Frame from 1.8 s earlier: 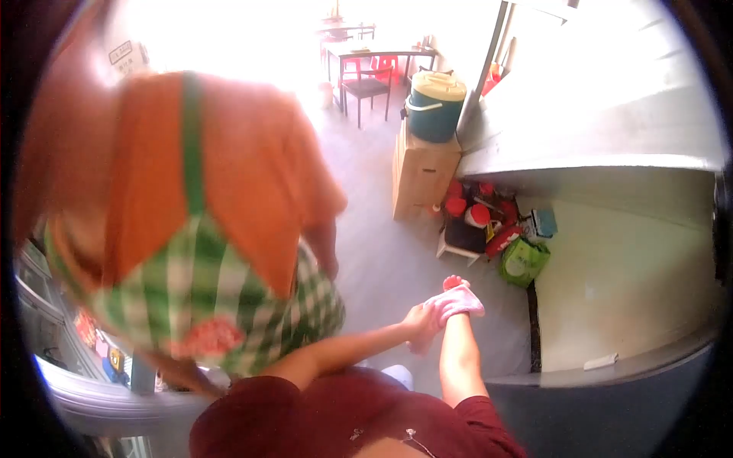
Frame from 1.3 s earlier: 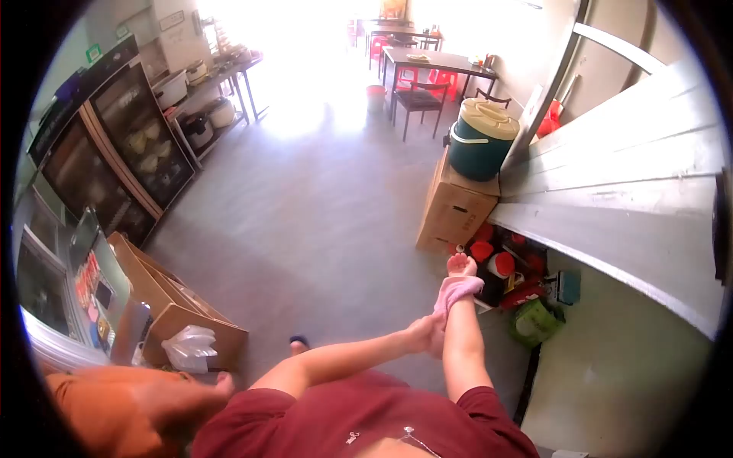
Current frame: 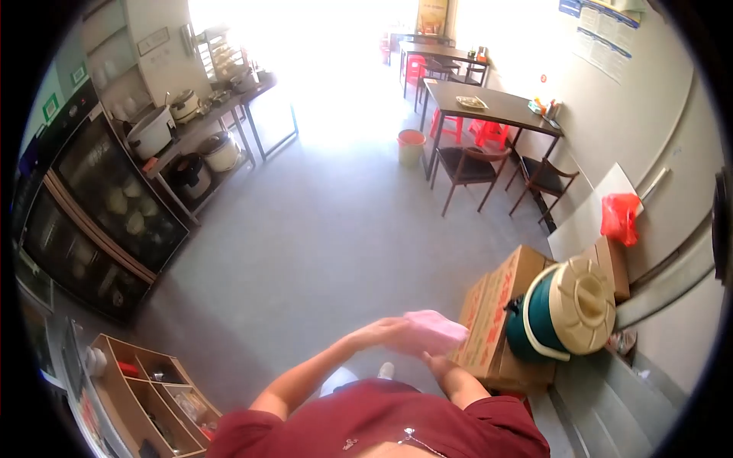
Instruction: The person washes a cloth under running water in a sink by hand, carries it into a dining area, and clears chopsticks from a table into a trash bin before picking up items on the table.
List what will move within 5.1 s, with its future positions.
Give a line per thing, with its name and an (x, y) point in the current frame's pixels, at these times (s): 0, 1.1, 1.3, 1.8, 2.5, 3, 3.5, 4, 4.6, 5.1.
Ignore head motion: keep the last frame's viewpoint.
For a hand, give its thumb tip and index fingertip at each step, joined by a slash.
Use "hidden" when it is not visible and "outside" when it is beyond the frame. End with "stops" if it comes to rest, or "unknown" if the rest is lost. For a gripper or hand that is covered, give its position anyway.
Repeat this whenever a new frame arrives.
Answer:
pink cloth: (428, 332) (373, 109) (366, 92) (362, 74) (370, 54) (358, 44) (352, 38) (328, 35) (324, 36) (296, 34)
left hand: (404, 326)/(413, 329) (364, 111)/(368, 117) (360, 91)/(360, 92) (357, 71)/(358, 71) (367, 52)/(367, 52) (361, 39)/(361, 40) (350, 38)/(351, 39) (326, 39)/(326, 41) (318, 40)/(318, 42) (299, 33)/(297, 34)
right hand: (401, 337)/(397, 339) (376, 100)/(373, 101) (364, 86)/(361, 90) (368, 73)/(365, 76) (375, 53)/(374, 54) (360, 45)/(359, 47) (352, 35)/(353, 38) (329, 28)/(328, 30) (326, 30)/(326, 32) (297, 33)/(296, 35)

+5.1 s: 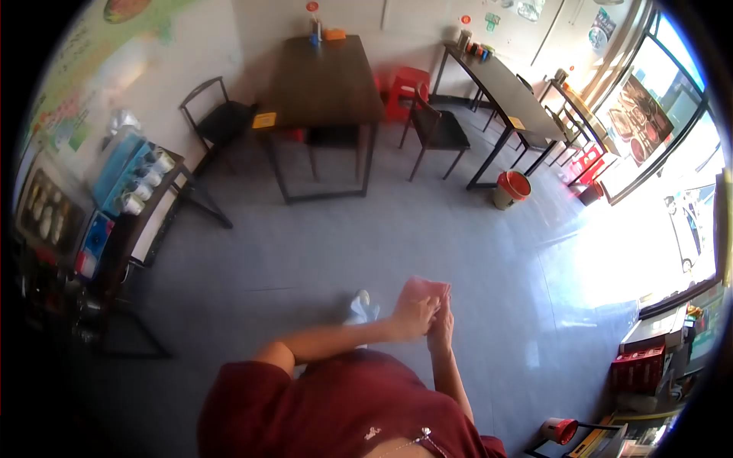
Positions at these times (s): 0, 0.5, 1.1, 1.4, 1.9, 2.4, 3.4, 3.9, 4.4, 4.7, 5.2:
pink cloth: (426, 298) (491, 198) (477, 98) (483, 102) (506, 114) (502, 112) hidden hidden hidden hidden hidden
wooden chair with black seat: (439, 129) (439, 129) (439, 129) (439, 129) (447, 127) (459, 127) hidden hidden hidden hidden hidden
left hand: (436, 319)/(439, 302) (475, 192)/(482, 187) (428, 70)/(422, 72) (423, 88)/(407, 91) (436, 102)/(427, 102) (451, 109)/(443, 112) outside unknown
right hand: (446, 301)/(435, 295) (499, 197)/(494, 195) (484, 96)/(479, 100) (489, 100)/(484, 103) (513, 113)/(509, 116) (508, 109)/(505, 112) (466, 59)/(465, 62) unknown

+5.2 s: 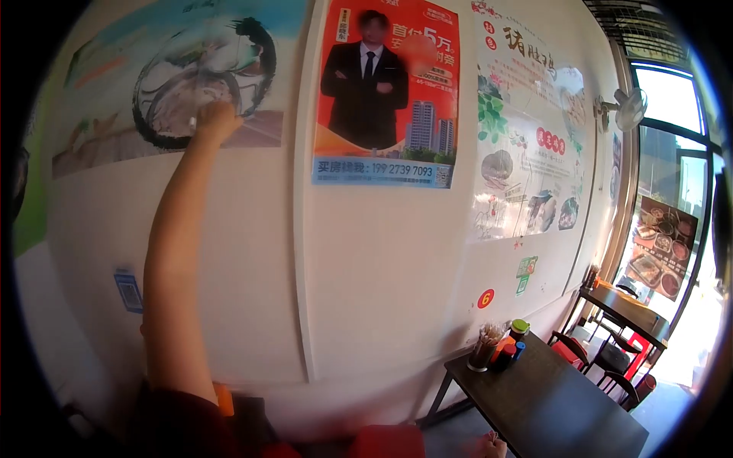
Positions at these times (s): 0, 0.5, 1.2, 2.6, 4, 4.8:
left hand: (238, 116)/(226, 114) (430, 361)/(421, 358) unknown
right hand: (485, 437)/(482, 440) outside unknown

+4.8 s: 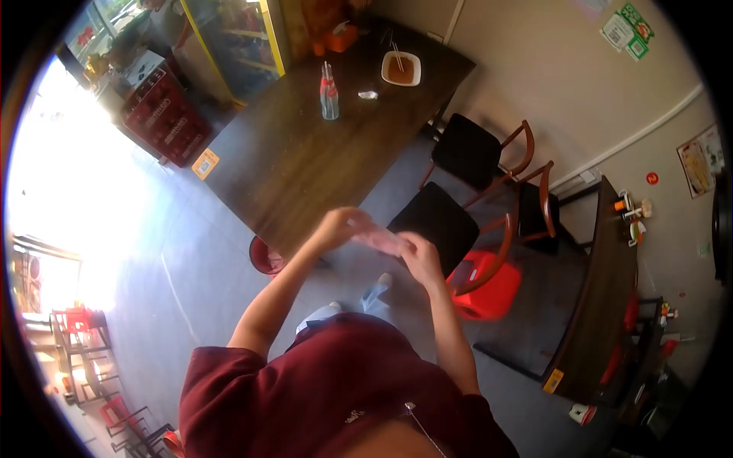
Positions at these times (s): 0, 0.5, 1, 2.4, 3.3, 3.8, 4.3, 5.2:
pink cloth: (379, 239) (322, 189) stops
left hand: (365, 226)/(366, 221) (301, 220)/(300, 211) (280, 173)/(279, 168) (354, 102)/(352, 105) (352, 112)/(350, 115) (350, 114)/(347, 119) (350, 113)/(347, 119) (352, 124)/(350, 129)
right hand: (402, 245)/(402, 237) (354, 198)/(349, 188) (366, 126)/(365, 117) (394, 48)/(399, 52) (387, 37)/(389, 40) (405, 35)/(408, 36) (396, 47)/(404, 47) (392, 48)/(396, 52)

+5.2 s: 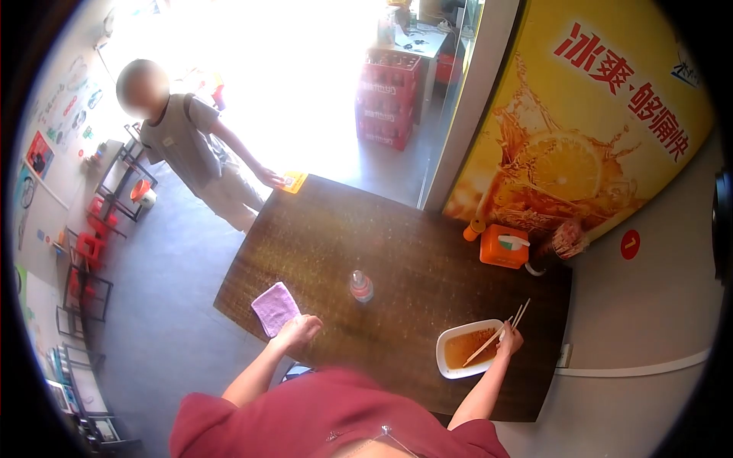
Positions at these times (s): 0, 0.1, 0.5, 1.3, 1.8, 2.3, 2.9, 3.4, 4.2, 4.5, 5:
bunch of wooden chopsticks: (498, 334) (497, 332) (502, 334) (513, 340) (528, 348) (489, 287) (258, 208) (257, 221) (275, 250) (278, 258) (277, 270)
crumpled white tissue: hidden hidden hidden (516, 347) (526, 361) (470, 301) (217, 208) (225, 224) hidden hidden hidden
left hand: (318, 327)/(319, 325) (318, 328)/(320, 325) (313, 335)/(314, 334) (318, 337)/(319, 336) (316, 330)/(317, 328) (249, 294)/(252, 292) (198, 321)/(200, 322) (208, 347)/(211, 348) unknown
right hand: (507, 322)/(505, 329) (505, 319)/(505, 326) (506, 323)/(506, 324) (525, 335)/(523, 336) (541, 348)/(538, 349) (488, 284)/(487, 278) (214, 200)/(217, 200) (222, 224)/(223, 225) (249, 250)/(252, 253) (256, 254)/(259, 257) (244, 239)/(247, 237)

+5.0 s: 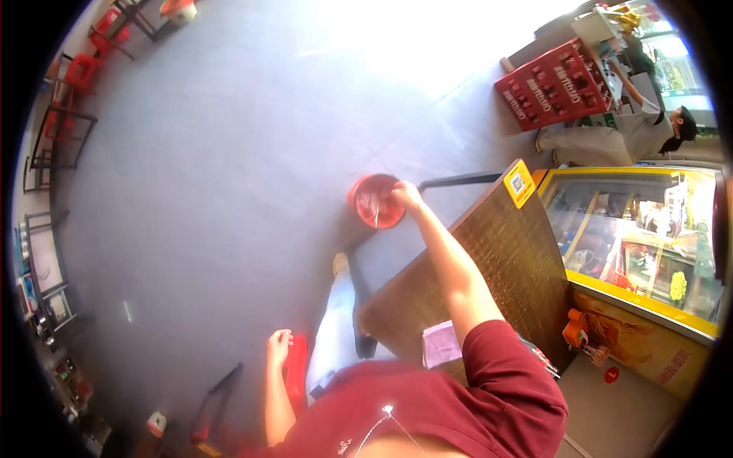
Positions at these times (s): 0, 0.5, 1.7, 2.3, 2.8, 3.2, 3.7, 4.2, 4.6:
left hand: (286, 333)/(289, 332) (299, 316)/(301, 314) (321, 324)/(322, 322) (315, 320)/(316, 319) (454, 297)/(452, 294) (524, 353)/(525, 348) (518, 358)/(518, 351) (508, 357)/(507, 350) (524, 372)/(531, 359)
right hand: (395, 192)/(395, 186) (449, 64)/(452, 45) (443, 143)/(442, 139) (421, 242)/(409, 233) (509, 373)/(507, 365) (504, 399)/(503, 394) (509, 393)/(509, 389) (498, 400)/(497, 397) (500, 413)/(498, 411)

